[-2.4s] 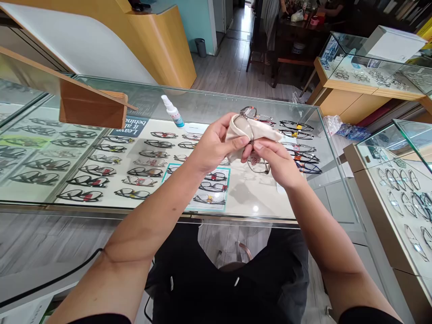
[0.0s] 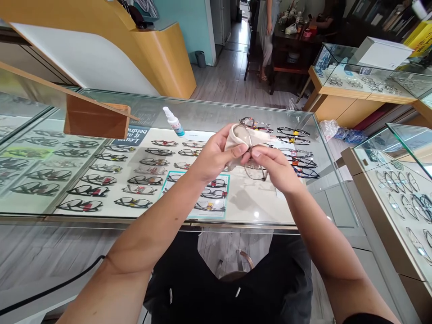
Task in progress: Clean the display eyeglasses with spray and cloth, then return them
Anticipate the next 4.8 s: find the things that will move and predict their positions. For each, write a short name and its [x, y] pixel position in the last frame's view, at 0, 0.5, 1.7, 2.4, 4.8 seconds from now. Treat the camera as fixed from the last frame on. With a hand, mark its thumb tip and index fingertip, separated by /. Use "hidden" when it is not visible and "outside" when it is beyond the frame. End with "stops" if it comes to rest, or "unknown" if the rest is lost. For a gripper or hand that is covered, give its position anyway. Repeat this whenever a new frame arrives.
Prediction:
beige cleaning cloth: [242, 142] [241, 142] [241, 143] [242, 146] [242, 151]
left hand: [249, 146]/[243, 140] [249, 148]/[242, 145] [247, 140]/[244, 138] [248, 144]/[242, 143] [241, 135]/[239, 137]
right hand: [251, 152]/[243, 166] [248, 154]/[240, 165] [246, 153]/[235, 162] [245, 155]/[238, 164] unknown

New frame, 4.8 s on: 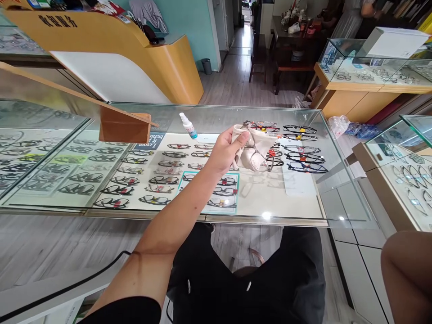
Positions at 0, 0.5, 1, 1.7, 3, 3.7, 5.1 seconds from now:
beige cleaning cloth: [251, 147] [252, 147] [251, 143] [249, 137] [264, 143] stops
clear thin-rimmed eyeglasses: [257, 149] [258, 149] [256, 146] [255, 146] [278, 109] [267, 121] [269, 121]
left hand: [249, 132]/[248, 134] [251, 132]/[248, 135] [254, 137]/[248, 129] [253, 140]/[250, 132] [268, 125]/[268, 133] [272, 142]/[269, 138] [272, 140]/[268, 137]

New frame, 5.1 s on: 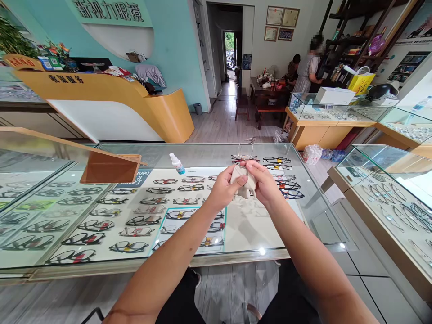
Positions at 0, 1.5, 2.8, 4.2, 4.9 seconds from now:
beige cleaning cloth: [243, 181] [241, 180] [230, 185] [204, 180] [198, 197]
clear thin-rimmed eyeglasses: [245, 160] [246, 159] [242, 164] [250, 159] [234, 174]
left hand: [248, 175]/[247, 172] [243, 170]/[244, 173] [240, 169]/[243, 172] [207, 162]/[195, 155] [240, 179]/[233, 157]
right hand: [247, 164]/[243, 165] [246, 164]/[243, 163] [240, 168]/[240, 171] [257, 159]/[253, 166] [253, 167]/[245, 178]

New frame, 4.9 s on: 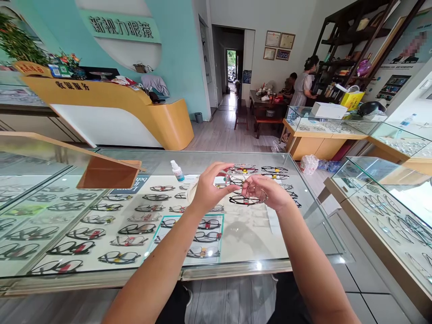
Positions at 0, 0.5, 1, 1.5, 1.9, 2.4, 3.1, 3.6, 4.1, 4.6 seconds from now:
clear thin-rimmed eyeglasses: [234, 183] [232, 136] outside [263, 86] [248, 98] [239, 108] [235, 109] [233, 111] [235, 112] [230, 114]
left hand: [240, 187]/[233, 166] [227, 143]/[204, 124] [268, 29]/outside [248, 110]/[205, 52] [238, 114]/[204, 86] [230, 120]/[197, 96] [224, 123]/[194, 95] [224, 124]/[199, 103] [225, 123]/[202, 106] [227, 125]/[197, 101]
right hand: [252, 176]/[245, 186] [243, 154]/[262, 131] [305, 30]/outside [277, 110]/[318, 74] [265, 116]/[290, 88] [254, 122]/[273, 104] [249, 124]/[273, 96] [248, 126]/[266, 101] [248, 126]/[266, 101] [242, 129]/[263, 101]

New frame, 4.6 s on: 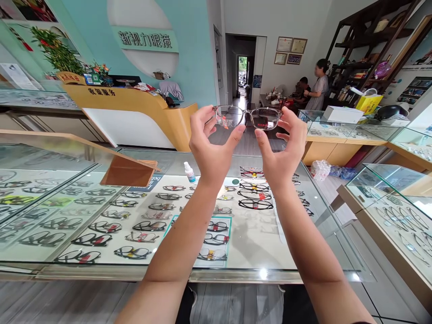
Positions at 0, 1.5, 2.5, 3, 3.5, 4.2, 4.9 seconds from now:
clear thin-rimmed eyeglasses: [247, 117] [253, 181] [254, 176] [248, 174] [286, 169] [293, 183] [292, 183]
left hand: [244, 128]/[215, 105] [255, 189]/[247, 169] [252, 181]/[251, 186] [248, 177]/[243, 179] [280, 169]/[277, 170] [290, 182]/[287, 183] [288, 177]/[286, 177]
right hand: [259, 132]/[282, 104] [263, 186]/[264, 185] [260, 181]/[259, 182] [258, 183]/[253, 179] [247, 188]/[249, 196] [242, 185]/[250, 195] [241, 185]/[250, 195]

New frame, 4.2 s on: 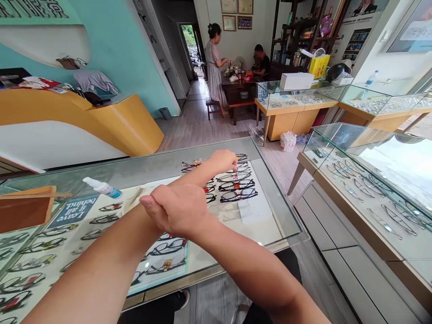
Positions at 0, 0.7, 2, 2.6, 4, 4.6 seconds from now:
clear thin-rimmed eyeglasses: [238, 169] [237, 169] [237, 169] [230, 171] [209, 179] hidden
black eyeglasses with yellow tag: [241, 162] [241, 162] [240, 158] [155, 175] [177, 182] [183, 180]
left hand: [234, 169]/[233, 170] [232, 164]/[233, 164] [231, 157]/[231, 160] [147, 181]/[150, 181] [161, 191]/[168, 187] [159, 189]/[164, 189]
right hand: [131, 202]/[159, 206] [129, 202]/[158, 207] [145, 193]/[166, 199] [239, 166]/[237, 165] [162, 192]/[177, 192] [187, 171]/[193, 172]

